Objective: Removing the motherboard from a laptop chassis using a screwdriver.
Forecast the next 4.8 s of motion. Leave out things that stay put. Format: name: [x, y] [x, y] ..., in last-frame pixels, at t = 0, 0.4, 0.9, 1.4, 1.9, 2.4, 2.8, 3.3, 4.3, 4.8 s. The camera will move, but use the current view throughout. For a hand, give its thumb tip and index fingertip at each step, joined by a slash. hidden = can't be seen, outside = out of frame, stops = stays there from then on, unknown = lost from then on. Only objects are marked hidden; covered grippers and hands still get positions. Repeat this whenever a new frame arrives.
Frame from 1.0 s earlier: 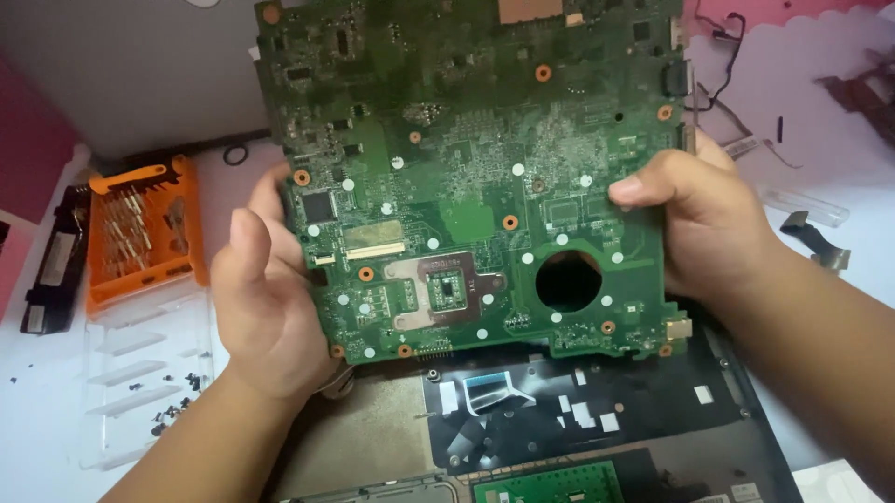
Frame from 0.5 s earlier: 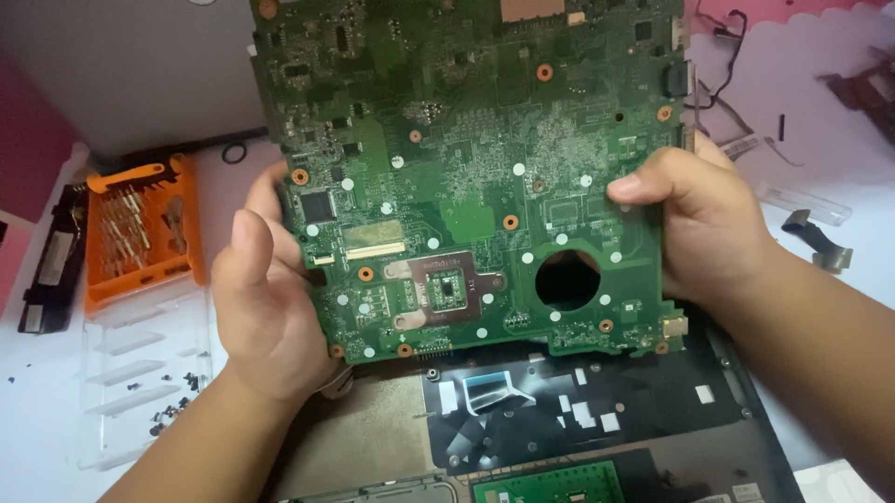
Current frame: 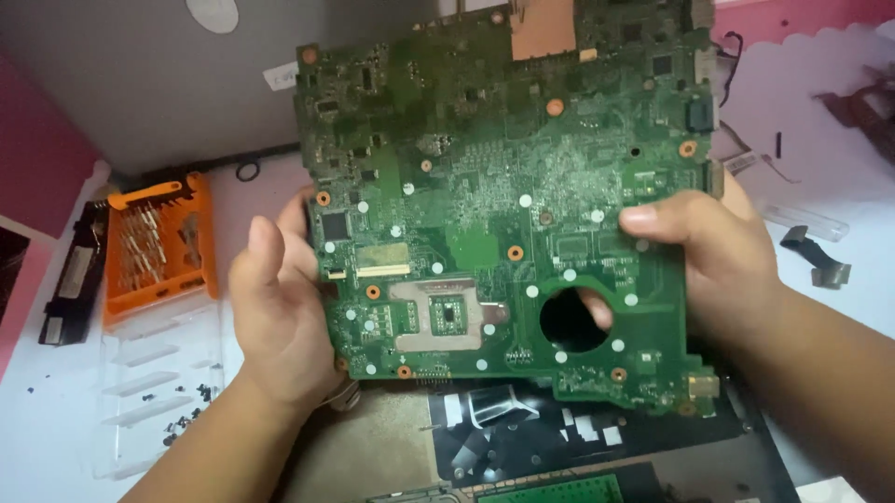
green laptop motherboard: [506, 207] [525, 178] [503, 150] [498, 152] [499, 162] [511, 241] [501, 260] [495, 252] hidden hidden
left hand: [260, 222]/[320, 279] [280, 233]/[324, 296] [296, 241]/[347, 208] [307, 241]/[343, 198] [307, 247]/[345, 200] [311, 266]/[360, 198] [336, 276]/[367, 194] [348, 278]/[386, 212] outside [418, 388]/[434, 345]
right hand: [623, 219]/[601, 293] [623, 228]/[593, 205] [612, 225]/[595, 235] [608, 236]/[576, 189] [608, 242]/[586, 233] [607, 240]/[606, 297] [615, 221]/[589, 282] [636, 239]/[610, 303] unknown

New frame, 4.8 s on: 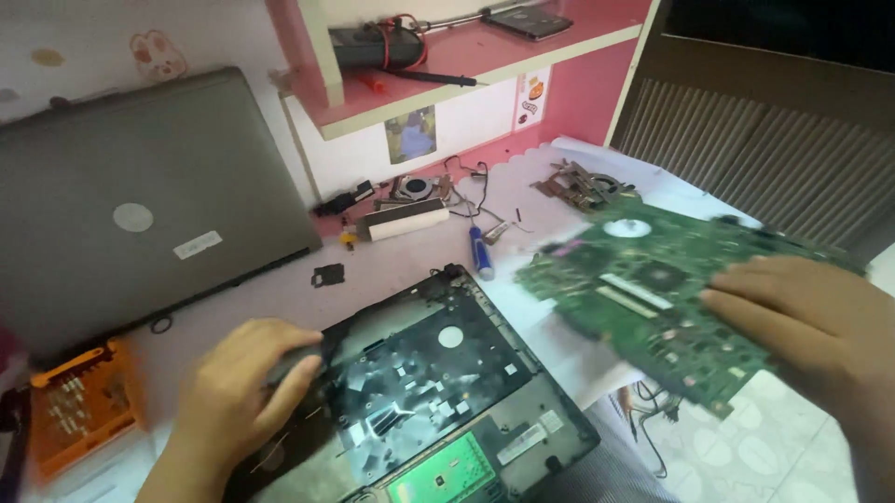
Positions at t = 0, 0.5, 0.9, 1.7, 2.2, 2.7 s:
green laptop motherboard: [664, 289] [697, 274] [657, 248] [652, 231] [651, 224] [651, 224]
short black ribbon cable: [505, 251] [505, 251] [505, 251] [505, 251] [505, 251] [545, 250]
left hand: [313, 362]/[316, 343] [342, 366]/[349, 350] [343, 364]/[349, 347] stops
right hand: [736, 314]/[705, 292] [722, 285]/[750, 319] [708, 276]/[678, 258] [712, 259]/[707, 235] [564, 261]/[580, 250] [537, 244]/[544, 252]

